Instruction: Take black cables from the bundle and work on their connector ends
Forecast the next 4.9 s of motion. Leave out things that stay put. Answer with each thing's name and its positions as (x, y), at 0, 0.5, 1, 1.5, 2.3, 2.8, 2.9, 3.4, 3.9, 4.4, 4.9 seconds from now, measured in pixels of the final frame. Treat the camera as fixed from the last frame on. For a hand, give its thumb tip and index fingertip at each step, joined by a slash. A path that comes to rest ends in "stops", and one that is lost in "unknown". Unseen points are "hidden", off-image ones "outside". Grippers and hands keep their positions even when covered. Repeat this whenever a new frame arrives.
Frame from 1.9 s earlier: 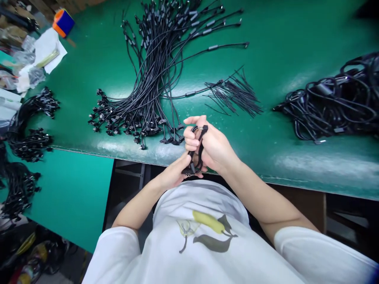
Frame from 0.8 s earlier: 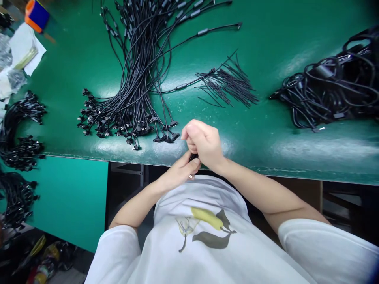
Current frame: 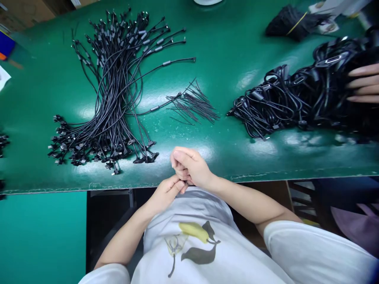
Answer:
black cable with connectors: (183, 178) (160, 166) (162, 163) (170, 163) (178, 165) (171, 157) (168, 152) (164, 158) (165, 160) (164, 156) (164, 153)
black twist tie: hidden (186, 120) (174, 152) hidden hidden hidden hidden hidden hidden (167, 164) (169, 157)
left hand: (185, 180)/(186, 189) (161, 171)/(165, 177) (162, 169)/(166, 158) (170, 173)/(175, 169) (169, 177)/(174, 175) (167, 170)/(170, 154) (165, 166)/(165, 150) unknown
right hand: (172, 152)/(174, 165) (187, 121)/(190, 121) (181, 151)/(178, 150) (168, 182)/(166, 179) (173, 174)/(178, 173) (173, 163)/(173, 165) (170, 159)/(169, 161) (167, 154)/(168, 158) (168, 151)/(171, 158) (168, 162)/(174, 167) (167, 161)/(164, 159)

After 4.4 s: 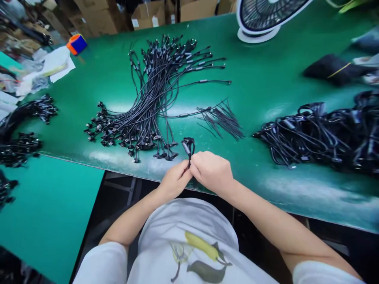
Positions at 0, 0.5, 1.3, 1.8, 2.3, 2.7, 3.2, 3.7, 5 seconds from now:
black cable with connectors: (189, 154) (189, 152) (189, 161) (312, 125) outside hidden hidden hidden hidden
black cable with connectors: (173, 88) (173, 88) (173, 88) (173, 88) (168, 100) (173, 116) (165, 174) (155, 134) (177, 150)
left hand: (193, 168)/(189, 174) (195, 169)/(197, 163) (187, 163)/(180, 151) (137, 130)/(133, 119) (128, 127)/(130, 120) (131, 166)/(133, 161) (141, 160)/(147, 159) (118, 146)/(128, 146) (168, 154)/(172, 166)
right hand: (193, 159)/(196, 167) (191, 159)/(186, 157) (190, 166)/(187, 163) (311, 136)/(319, 121) outside (213, 53)/(211, 64) (186, 179)/(190, 182) (222, 137)/(219, 133) (193, 143)/(191, 157)

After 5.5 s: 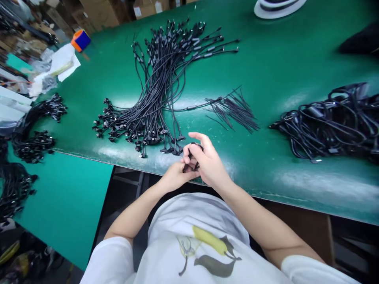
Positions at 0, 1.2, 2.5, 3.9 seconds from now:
black cable with connectors: (191, 158) (200, 168) (203, 165) (193, 155)
left hand: (201, 173)/(198, 170) (206, 170)/(209, 176) (206, 163)/(208, 173) (195, 159)/(196, 155)
right hand: (189, 144)/(189, 138) (201, 130)/(197, 146) (207, 147)/(200, 159) (205, 164)/(200, 164)

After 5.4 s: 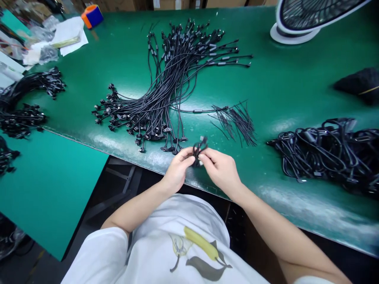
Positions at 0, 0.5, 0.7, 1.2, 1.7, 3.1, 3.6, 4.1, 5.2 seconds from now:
black cable with connectors: (198, 154) (201, 163) (204, 166) (209, 157) (214, 158) (323, 153) hidden hidden hidden
black twist tie: (197, 156) (200, 158) (202, 159) (206, 160) (212, 162) hidden hidden hidden hidden
left hand: (195, 157)/(198, 153) (200, 167)/(207, 162) (206, 179)/(205, 156) (207, 158)/(212, 149) (214, 157)/(215, 148) (170, 139)/(177, 124) (137, 117)/(136, 111) (136, 110)/(139, 109) (182, 164)/(190, 166)
right hand: (201, 155)/(200, 161) (202, 160)/(202, 169) (203, 156)/(204, 164) (206, 160)/(200, 159) (208, 163)/(203, 170) (321, 154)/(321, 144) unknown

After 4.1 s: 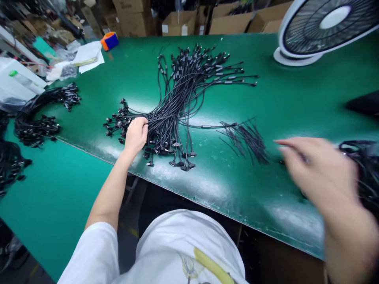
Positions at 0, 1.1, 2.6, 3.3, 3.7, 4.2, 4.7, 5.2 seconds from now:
black cable with connectors: hidden (206, 174) (203, 168) (211, 174) (212, 184) (217, 186) (219, 191) (215, 183)
left hand: (146, 126)/(149, 124) (195, 184)/(202, 187) (207, 179)/(207, 180) (205, 179)/(201, 192) (209, 182)/(216, 195) (220, 195)/(212, 203) (217, 187)/(222, 197) (208, 179)/(209, 188)
right hand: (285, 149)/(277, 143) (217, 170)/(223, 173) (212, 187)/(209, 186) unknown

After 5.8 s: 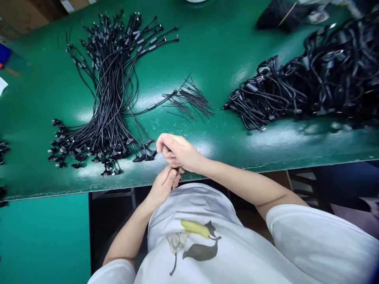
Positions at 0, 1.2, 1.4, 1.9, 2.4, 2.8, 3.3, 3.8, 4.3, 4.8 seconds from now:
black cable with connectors: (174, 162) (162, 154) (165, 154) (160, 164) (171, 158) (166, 155) (168, 152) (153, 171) (157, 150) (165, 153)
black twist tie: hidden (162, 162) hidden hidden hidden hidden (167, 150) (158, 167) (158, 154) (164, 158)
left hand: (177, 168)/(181, 171) (162, 159)/(162, 147) (164, 166)/(164, 151) (159, 165)/(165, 171) (171, 163)/(172, 154) (168, 167)/(172, 161) (164, 168)/(176, 166) (144, 162)/(158, 162) (159, 154)/(155, 150) (163, 161)/(164, 153)
right hand: (159, 134)/(160, 151) (166, 164)/(167, 167) (163, 174)/(162, 174) (165, 169)/(166, 173) (169, 172)/(168, 167) (171, 159)/(170, 161) (163, 148)/(174, 155) (171, 160)/(167, 165) (166, 152)/(166, 159) (163, 159)/(175, 165)

